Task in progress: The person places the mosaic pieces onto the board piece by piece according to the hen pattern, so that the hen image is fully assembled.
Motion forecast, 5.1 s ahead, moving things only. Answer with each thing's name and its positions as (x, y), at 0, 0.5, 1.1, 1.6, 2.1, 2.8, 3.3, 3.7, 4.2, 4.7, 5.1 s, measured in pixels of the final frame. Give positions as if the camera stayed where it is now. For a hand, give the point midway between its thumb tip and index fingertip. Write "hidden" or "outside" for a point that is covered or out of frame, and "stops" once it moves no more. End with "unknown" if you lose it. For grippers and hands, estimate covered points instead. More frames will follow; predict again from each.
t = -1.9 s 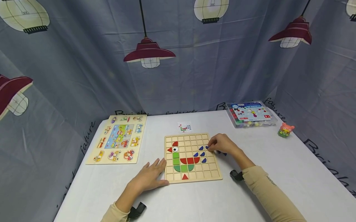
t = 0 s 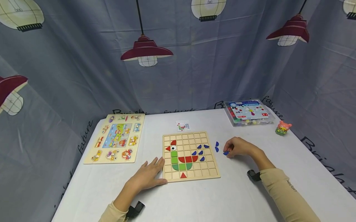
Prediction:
blue semicircle mosaic piece: (226, 153) (226, 153) (225, 153) (226, 153) (221, 152) (208, 151) stops
right hand: (230, 156) (231, 156) (230, 156) (230, 156) (225, 155) (212, 154) (211, 154) (212, 154) (212, 154) (221, 146) (223, 149)

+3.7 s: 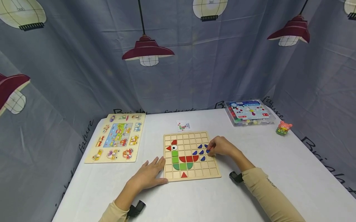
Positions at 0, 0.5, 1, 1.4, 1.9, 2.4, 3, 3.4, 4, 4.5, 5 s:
blue semicircle mosaic piece: (218, 149) (218, 149) (218, 149) (218, 149) (218, 149) (217, 151) (217, 151) (217, 151) (218, 152) (218, 154) (214, 156)
right hand: (212, 154) (213, 154) (222, 145) (224, 149) (221, 149) (222, 153) (221, 154) (221, 154) (222, 155) (222, 157) (218, 160)

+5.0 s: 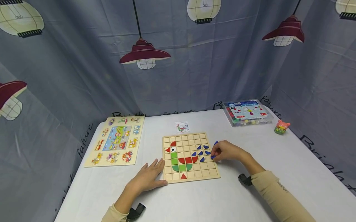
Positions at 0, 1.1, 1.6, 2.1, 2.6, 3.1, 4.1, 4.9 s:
right hand: (217, 160) (213, 161) (213, 162) (214, 162) (214, 162) (218, 159) (219, 145) (220, 147)

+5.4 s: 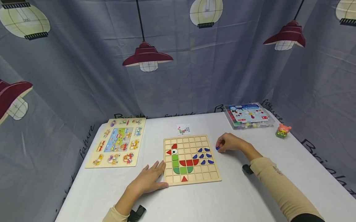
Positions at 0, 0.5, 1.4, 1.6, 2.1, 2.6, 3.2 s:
blue semicircle mosaic piece: (217, 148) (218, 150) (215, 156) (213, 159) (211, 166) stops
right hand: (222, 151) (223, 153) (218, 159) (217, 162) (215, 169) stops

